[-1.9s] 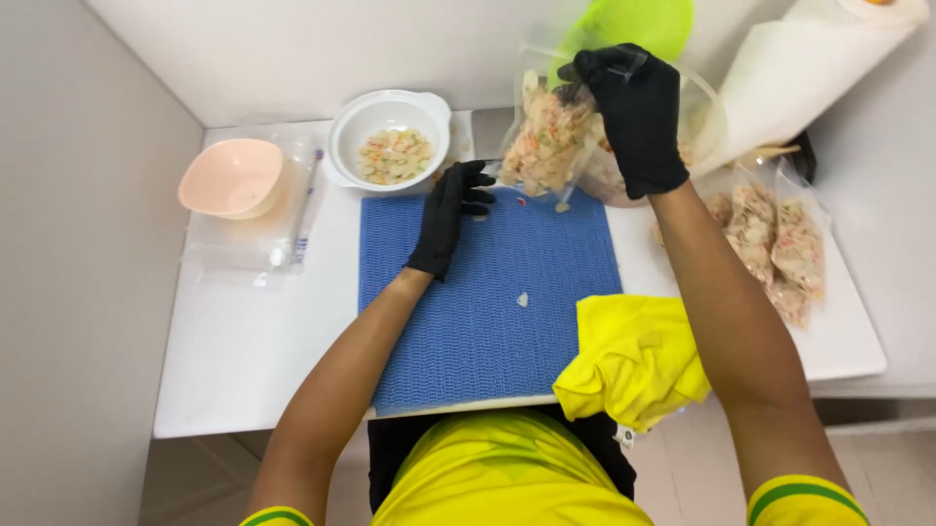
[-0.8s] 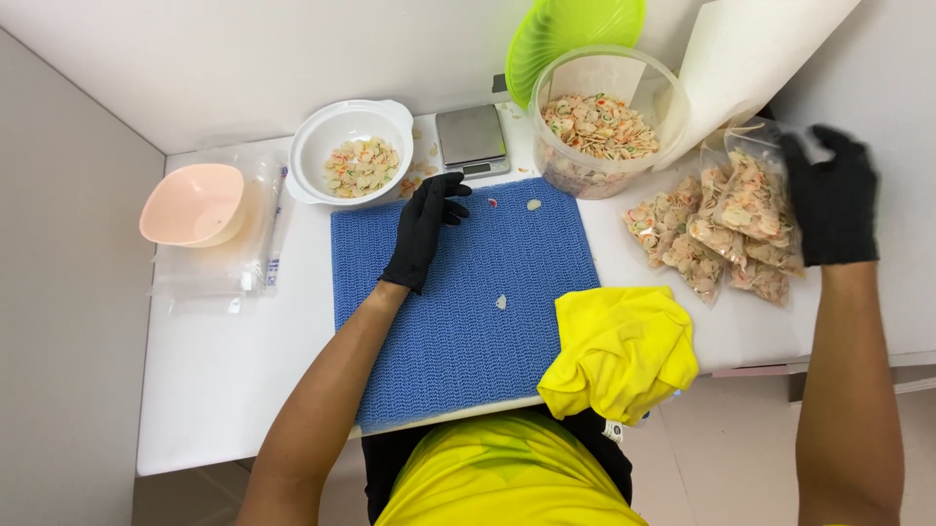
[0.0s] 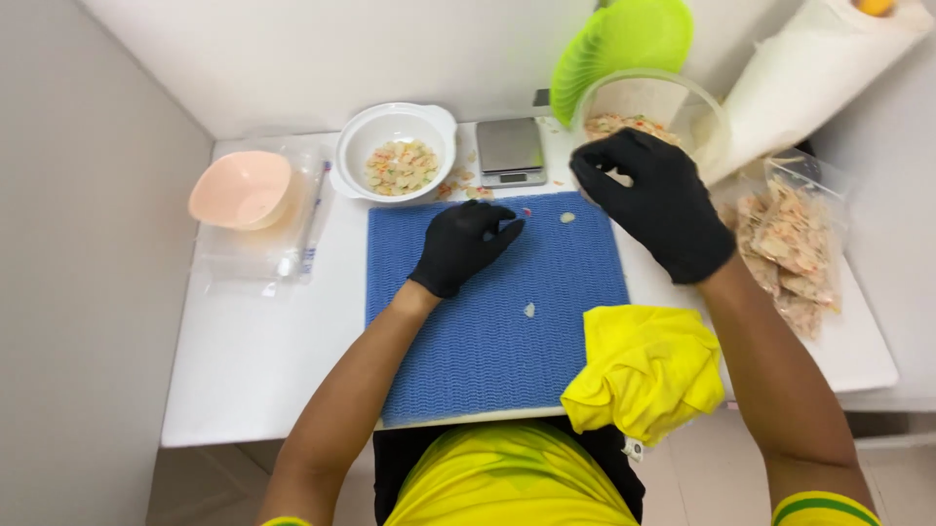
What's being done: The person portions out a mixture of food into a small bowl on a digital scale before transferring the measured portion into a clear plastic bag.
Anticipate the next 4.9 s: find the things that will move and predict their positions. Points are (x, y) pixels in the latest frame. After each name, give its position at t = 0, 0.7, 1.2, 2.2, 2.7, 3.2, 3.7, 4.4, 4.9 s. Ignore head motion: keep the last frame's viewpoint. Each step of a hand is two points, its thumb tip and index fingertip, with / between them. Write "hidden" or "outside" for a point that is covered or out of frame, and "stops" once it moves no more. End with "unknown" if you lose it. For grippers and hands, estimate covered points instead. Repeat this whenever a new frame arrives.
small pink bowl: (241, 190) (349, 87) (513, 121) stops
left hand: (523, 223)/(513, 215) (388, 155)/(382, 136) (513, 167)/(515, 159) (499, 196)/(489, 179) (510, 209)/(495, 201) (509, 210)/(494, 206) (520, 215)/(492, 227) stops
right hand: (572, 165)/(582, 158) (597, 173)/(607, 163) (624, 180)/(630, 171) (619, 169)/(630, 137) (627, 179)/(628, 146) (592, 172)/(589, 131) (590, 183)/(592, 131) (610, 159)/(620, 123) (638, 145)/(645, 113)

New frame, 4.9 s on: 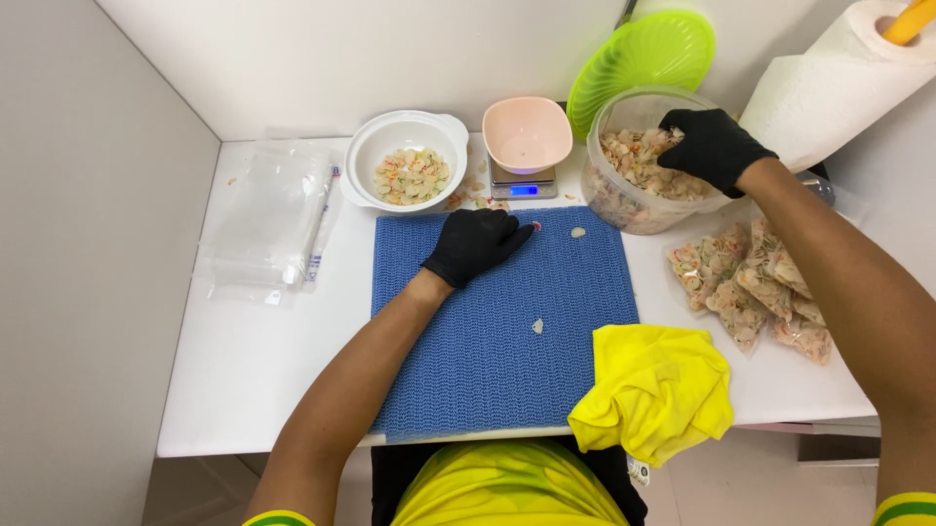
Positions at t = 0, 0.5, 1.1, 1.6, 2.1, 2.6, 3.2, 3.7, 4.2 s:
handful of dried chips: (665, 140) (674, 105) (532, 113) (521, 143) stops
right hand: (653, 161)/(661, 130) (658, 128)/(654, 111) (518, 128)/(515, 120) (517, 113)/(516, 112) (620, 209)/(622, 146) (617, 201)/(623, 162) (639, 159)/(653, 133) (670, 151)/(662, 143) (664, 147)/(656, 139)

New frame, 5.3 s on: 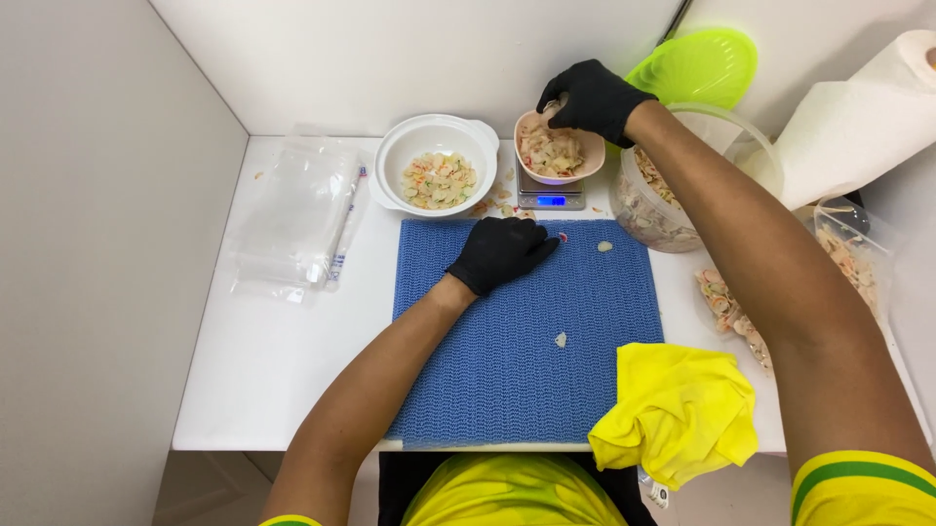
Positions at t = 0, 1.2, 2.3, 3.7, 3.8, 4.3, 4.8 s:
small pink bowl: (559, 146) (559, 146) (559, 146) (559, 146) (559, 146) (547, 145) (542, 161)
left hand: (558, 244)/(537, 251) (559, 243)/(539, 250) (560, 244)/(539, 249) (477, 185)/(487, 171) (513, 211)/(521, 204) (517, 219)/(518, 199) (486, 191)/(489, 198)
right hand: (554, 127)/(545, 113) (630, 106)/(625, 95) (561, 130)/(561, 121) (519, 230)/(538, 241) (545, 186)/(556, 192) (557, 185)/(553, 170) (548, 219)/(541, 201)

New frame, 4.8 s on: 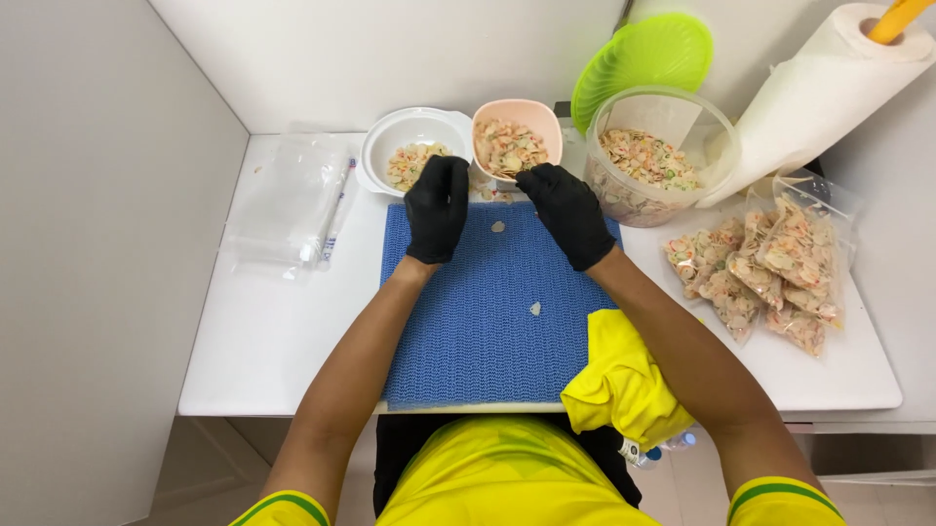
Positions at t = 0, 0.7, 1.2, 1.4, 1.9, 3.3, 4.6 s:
small pink bowl: (516, 140) (500, 214) stops
empty clear plastic bag: (292, 202) (292, 202) (292, 202) (297, 197) (305, 193) (475, 218) (485, 243)
left hand: (459, 164)/(463, 171) (462, 191)/(446, 209) (347, 151)/(320, 145) (351, 193)/(301, 182) (367, 196)/(284, 165) (501, 255)/(475, 161) (496, 274)/(497, 194)
right hand: (525, 195)/(517, 177) (506, 262)/(504, 259) (534, 174)/(533, 176) (532, 173)/(535, 176) (534, 175)/(537, 178) (499, 212)/(497, 204) (484, 288)/(465, 246)

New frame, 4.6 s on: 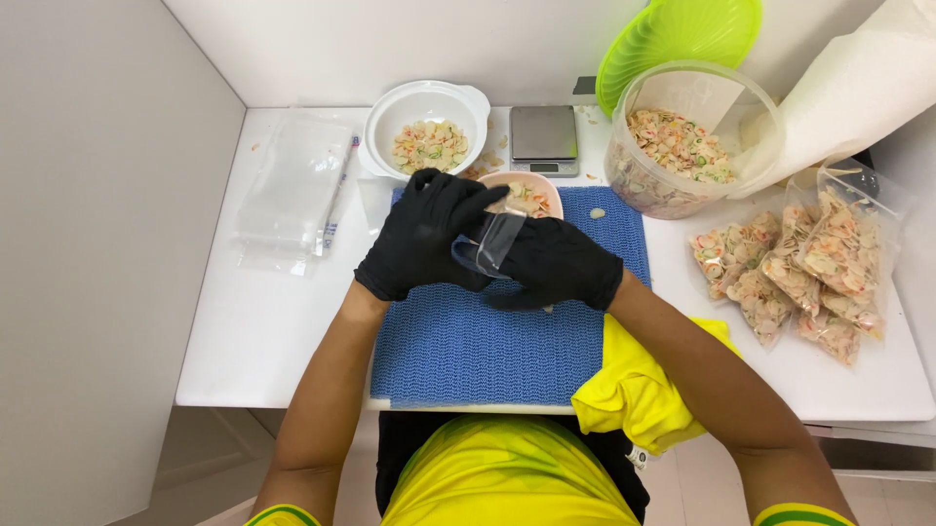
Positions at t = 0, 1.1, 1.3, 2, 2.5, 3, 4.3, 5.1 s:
empty clear plastic bag: (490, 243) (517, 170) (480, 176) (554, 155) (447, 103) (467, 126) (468, 238) (468, 231)
left hand: (502, 274)/(505, 188) (459, 128)/(482, 80) (384, 63)/(367, 17) (583, 212)/(568, 164) (491, 93)/(437, 64) (481, 109)/(495, 83) (505, 284)/(502, 170) (507, 245)/(488, 170)
right hand: (488, 289)/(469, 243) (491, 293)/(503, 184) (489, 300)/(489, 204) (515, 254)/(526, 179) (531, 188)/(514, 145) (510, 211)/(530, 191) (516, 229)/(512, 219) (525, 180)/(528, 169)

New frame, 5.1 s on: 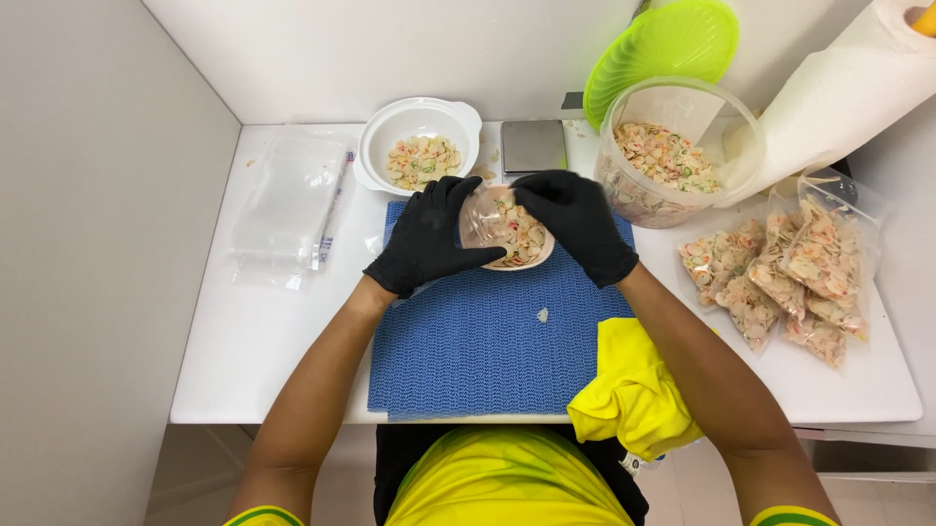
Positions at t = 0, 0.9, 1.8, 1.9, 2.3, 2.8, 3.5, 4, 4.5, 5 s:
right hand: (516, 191)/(519, 180) (513, 197)/(517, 183) (508, 199)/(506, 191) (513, 211)/(509, 197) (507, 230)/(510, 225) (514, 206)/(510, 192) (512, 212)/(502, 195) (511, 207)/(519, 198) (508, 229)/(504, 221) (518, 239)/(521, 222)

